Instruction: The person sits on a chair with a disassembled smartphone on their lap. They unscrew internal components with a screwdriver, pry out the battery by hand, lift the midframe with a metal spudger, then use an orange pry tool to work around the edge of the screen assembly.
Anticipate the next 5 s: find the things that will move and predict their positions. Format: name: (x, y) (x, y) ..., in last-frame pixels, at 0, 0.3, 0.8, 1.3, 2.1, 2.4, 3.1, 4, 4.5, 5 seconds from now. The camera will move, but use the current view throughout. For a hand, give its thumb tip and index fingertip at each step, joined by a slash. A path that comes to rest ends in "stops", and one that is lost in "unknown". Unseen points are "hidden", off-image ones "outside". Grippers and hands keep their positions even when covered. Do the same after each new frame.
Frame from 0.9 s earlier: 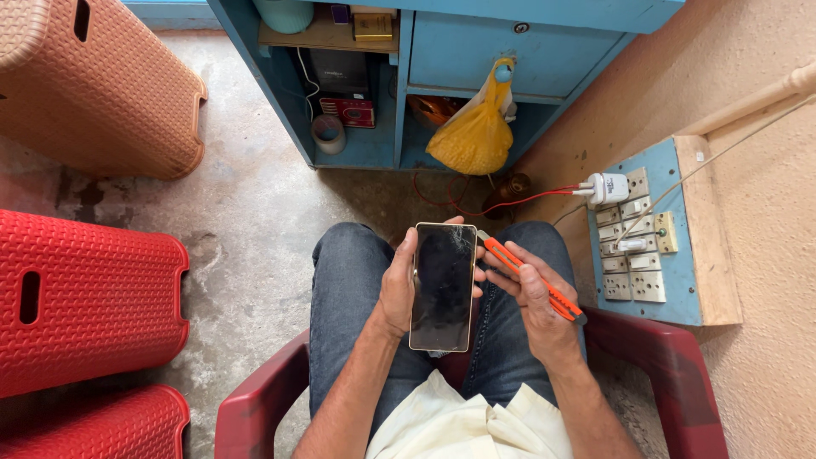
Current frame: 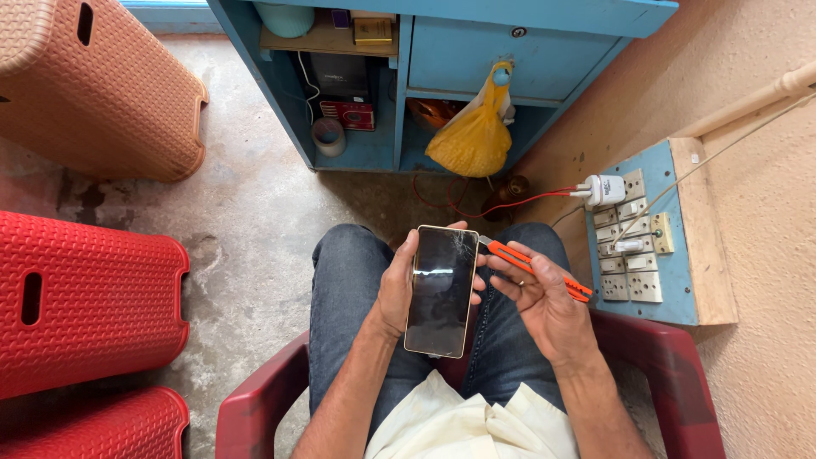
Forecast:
orange utility knife: (537, 270) (540, 270) (540, 271) (540, 270) (535, 268) (539, 280) (531, 294) (559, 281) (545, 296) (534, 302)
right hand: (544, 259)/(510, 244) (545, 260)/(512, 247) (542, 260)/(511, 249) (544, 260)/(511, 249) (540, 255)/(507, 248) (531, 269)/(508, 250) (519, 282)/(507, 255) (564, 271)/(528, 257) (531, 285)/(517, 259) (515, 286)/(512, 262)

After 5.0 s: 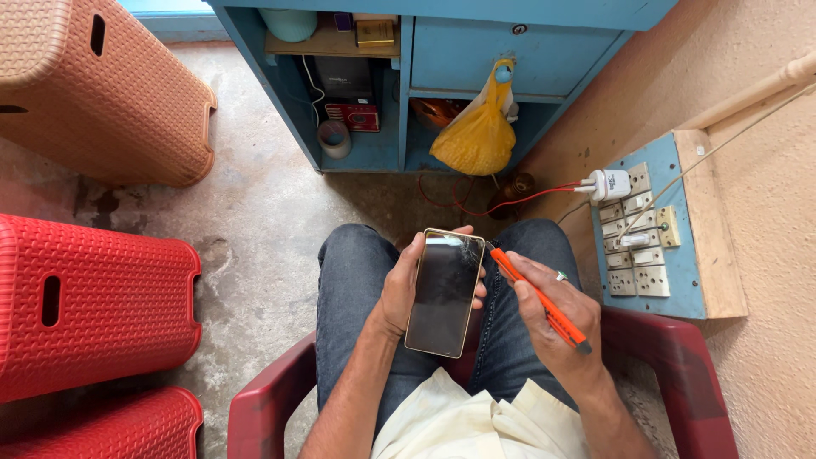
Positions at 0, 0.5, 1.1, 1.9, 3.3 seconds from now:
orange utility knife: (539, 298) (530, 289) (552, 272) stops
left hand: (418, 231)/(472, 228) (416, 231)/(466, 223) (418, 234)/(471, 234) (428, 239)/(479, 247) (451, 246)/(461, 241)
right hand: (520, 282)/(517, 259) (511, 277)/(506, 253) (547, 264)/(518, 252) (557, 254)/(524, 256) (552, 258)/(523, 255)

